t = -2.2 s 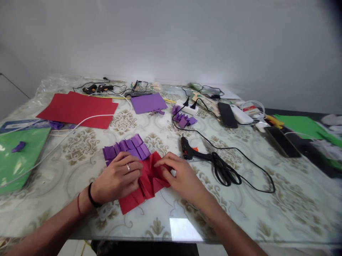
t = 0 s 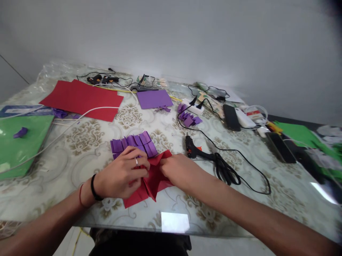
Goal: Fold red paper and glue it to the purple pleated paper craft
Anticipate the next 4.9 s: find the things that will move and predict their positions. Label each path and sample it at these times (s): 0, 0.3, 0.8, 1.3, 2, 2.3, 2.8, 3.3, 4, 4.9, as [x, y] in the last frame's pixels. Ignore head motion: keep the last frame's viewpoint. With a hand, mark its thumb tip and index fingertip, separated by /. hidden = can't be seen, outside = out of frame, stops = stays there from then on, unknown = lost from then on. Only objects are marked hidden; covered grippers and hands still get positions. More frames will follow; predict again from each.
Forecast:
purple and red pleated paper craft: [142, 164] [142, 163] [141, 163] [142, 163] [140, 167] [140, 168] [139, 168] stops
left hand: [140, 173]/[147, 181] [140, 174]/[145, 181] [140, 174]/[146, 179] [140, 175]/[147, 177] [143, 161]/[143, 165] [141, 159]/[140, 165] [143, 160]/[142, 165] [139, 160]/[139, 165] [140, 158]/[141, 162] [149, 210]/[142, 207]
right hand: [166, 170]/[166, 178] [165, 169]/[165, 175] [167, 166]/[166, 167] [166, 157]/[160, 154] [154, 162]/[151, 163] [152, 162]/[150, 163] [154, 163]/[153, 163] [157, 162]/[156, 162] [160, 162]/[157, 161] [152, 197]/[154, 199]

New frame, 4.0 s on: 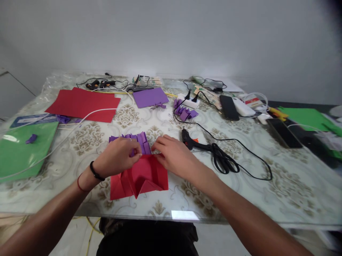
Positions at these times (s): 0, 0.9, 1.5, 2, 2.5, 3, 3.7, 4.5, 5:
left hand: [136, 153]/[138, 156] [146, 198]/[139, 196] [139, 190]/[142, 196] [140, 189]/[142, 177] [142, 186]/[142, 177] [136, 183]/[141, 175] [138, 186]/[145, 169] [137, 185]/[143, 169] [139, 187]/[144, 170]
right hand: [156, 155]/[154, 155] [150, 187]/[152, 189] [153, 187]/[153, 193] [158, 185]/[153, 169] [153, 184]/[150, 175] [153, 182]/[147, 177] [153, 184]/[140, 180] [154, 181]/[141, 167] [153, 182]/[141, 167]

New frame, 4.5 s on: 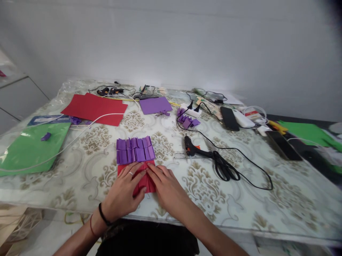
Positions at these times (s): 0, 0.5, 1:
right hand: [158, 184]/[146, 169] [157, 184]/[145, 169] [149, 185]/[146, 169]

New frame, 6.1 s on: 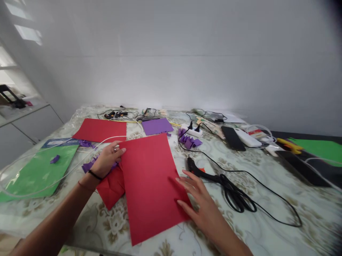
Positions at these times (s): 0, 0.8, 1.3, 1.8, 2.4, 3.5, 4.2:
red paper sheet: [152, 183] [157, 201] [162, 211] [156, 165] [165, 171] [162, 190] [165, 191]
left hand: [129, 149]/[123, 146] [140, 181]/[145, 170] [148, 192]/[148, 182] [143, 167]/[143, 153] [153, 169]/[150, 151] [146, 164]/[145, 160] [147, 167]/[149, 163]
right hand: [181, 196]/[173, 179] [189, 231]/[181, 232] [180, 206]/[185, 220] [195, 178]/[197, 164] [169, 167]/[170, 165] [164, 184]/[165, 179] [167, 180]/[166, 179]

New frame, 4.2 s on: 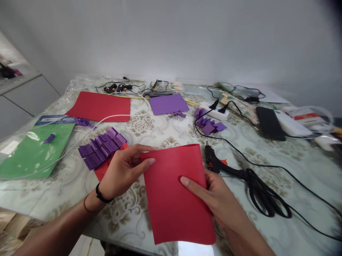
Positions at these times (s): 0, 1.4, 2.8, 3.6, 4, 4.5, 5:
red paper sheet: [177, 192] [177, 198] [169, 191] [179, 198] [180, 196] [179, 200] [177, 204]
left hand: [154, 159]/[156, 153] [159, 166]/[165, 157] unknown
right hand: [180, 177]/[177, 173] [181, 174]/[178, 174] [207, 162]/[208, 168] [203, 165]/[198, 171] [206, 164]/[199, 171] [204, 169]/[198, 162] [198, 176]/[193, 174]

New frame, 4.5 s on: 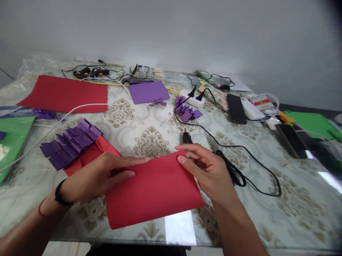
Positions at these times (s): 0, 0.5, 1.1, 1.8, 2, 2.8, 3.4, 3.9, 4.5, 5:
red paper sheet: [154, 188] [152, 193] [160, 177] [152, 188] [151, 190] [146, 196] [147, 197] [147, 199] [146, 201] [145, 202]
left hand: [135, 172]/[151, 159] [134, 175]/[151, 163] [127, 159]/[134, 151] [132, 165]/[143, 157] [133, 166]/[150, 159] [139, 171]/[155, 160] [139, 171]/[152, 159] [138, 171]/[150, 159] [138, 173]/[152, 160] [140, 174]/[154, 161]
right hand: [178, 156]/[173, 149] [173, 163]/[168, 161] [187, 152]/[187, 148] [173, 158]/[169, 158] [172, 160]/[166, 160] [165, 163]/[159, 156] [169, 159]/[163, 161] [168, 159]/[162, 159] [167, 161]/[162, 163] [165, 162]/[159, 157]

